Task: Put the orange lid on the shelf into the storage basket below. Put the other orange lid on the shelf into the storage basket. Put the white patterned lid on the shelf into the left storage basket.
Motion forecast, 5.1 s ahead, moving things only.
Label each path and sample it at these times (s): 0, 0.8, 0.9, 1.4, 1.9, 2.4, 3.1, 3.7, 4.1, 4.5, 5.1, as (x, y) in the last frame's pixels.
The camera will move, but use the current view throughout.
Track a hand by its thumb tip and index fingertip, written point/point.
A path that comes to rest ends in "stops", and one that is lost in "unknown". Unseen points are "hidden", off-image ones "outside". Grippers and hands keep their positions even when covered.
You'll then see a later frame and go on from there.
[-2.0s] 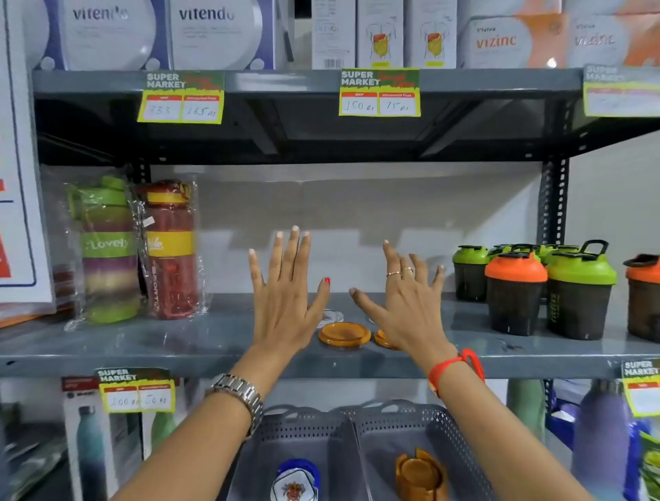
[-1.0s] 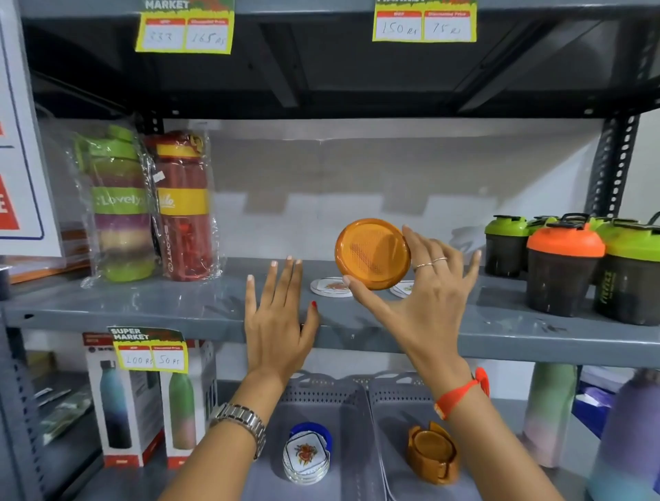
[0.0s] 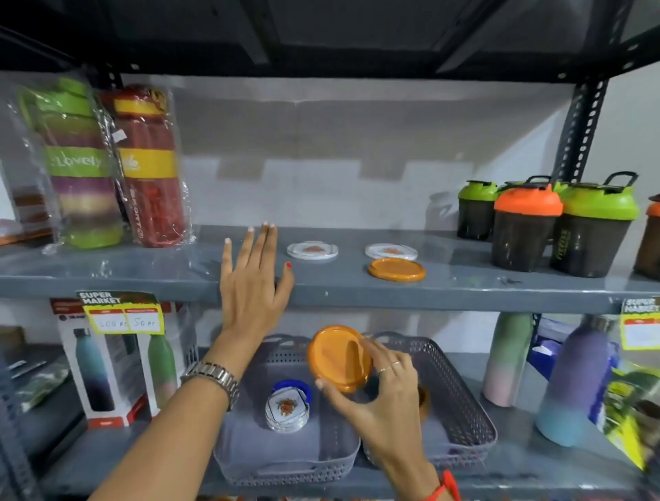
orange round lid: (339, 358) (397, 394) (397, 392) (398, 391) (401, 388) (401, 388) hidden hidden hidden hidden hidden
orange round lid: (396, 270) (396, 270) (396, 270) (396, 270) (385, 270) (365, 214) (357, 352) (399, 390) (397, 392) (399, 391) (403, 390)
right hand: (320, 381)/(355, 339) (392, 392)/(408, 395) (388, 395)/(406, 396) (368, 322)/(371, 312) (369, 264)/(409, 250) (339, 239)/(395, 199) (341, 378)/(376, 334) (392, 389)/(397, 387) (393, 393)/(407, 388) (384, 317)/(384, 315) (291, 254)/(323, 243)

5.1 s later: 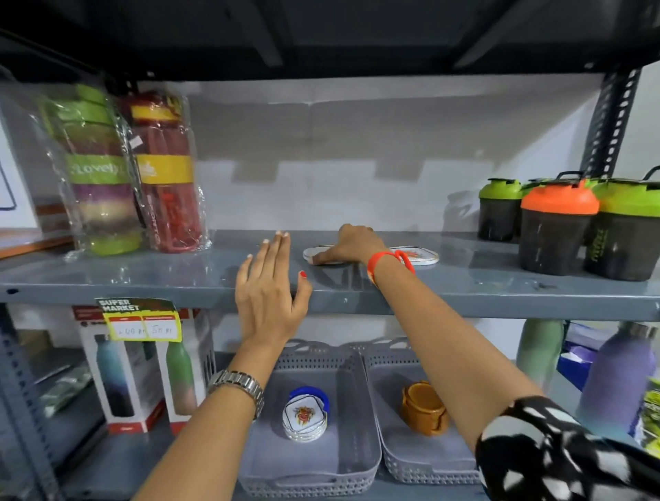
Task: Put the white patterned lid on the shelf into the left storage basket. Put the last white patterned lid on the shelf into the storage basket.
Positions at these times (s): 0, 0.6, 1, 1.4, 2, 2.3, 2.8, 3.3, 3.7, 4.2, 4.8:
white floral patterned lid: (326, 255) (356, 206) (394, 179) (343, 335) (293, 416) (294, 411) (298, 408) stops
white floral patterned lid: (416, 255) (416, 255) (416, 255) (416, 255) (416, 255) (416, 255) (416, 255) (416, 255) (416, 255) (403, 259) (375, 214)
right hand: (307, 258)/(339, 246) (330, 235)/(384, 183) (358, 224)/(431, 155) (323, 376)/(359, 315) (278, 420)/(297, 428) (277, 432)/(307, 398) (289, 432)/(310, 378) (299, 410)/(319, 371) (353, 324)/(354, 310) (379, 257)/(419, 240) (346, 242)/(405, 175)

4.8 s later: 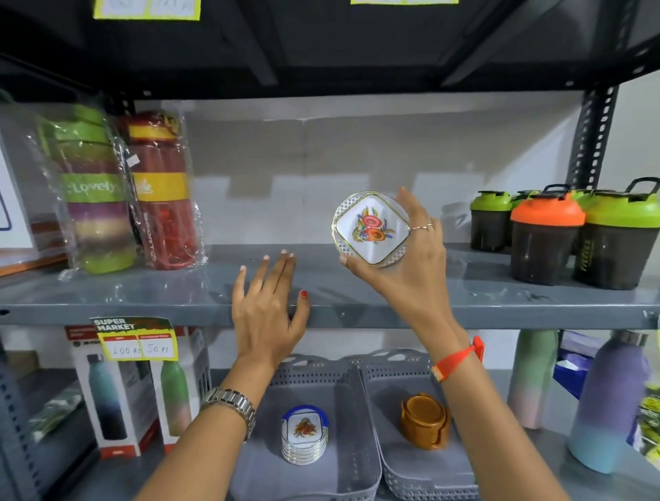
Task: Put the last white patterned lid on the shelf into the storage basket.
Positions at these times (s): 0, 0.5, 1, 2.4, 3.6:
white floral patterned lid: (370, 229) (345, 294) (303, 450) (302, 422) (302, 422)
right hand: (342, 258)/(398, 191) (327, 340)/(360, 247) (282, 471)/(303, 436) (298, 425)/(319, 380) (390, 406)/(423, 376)

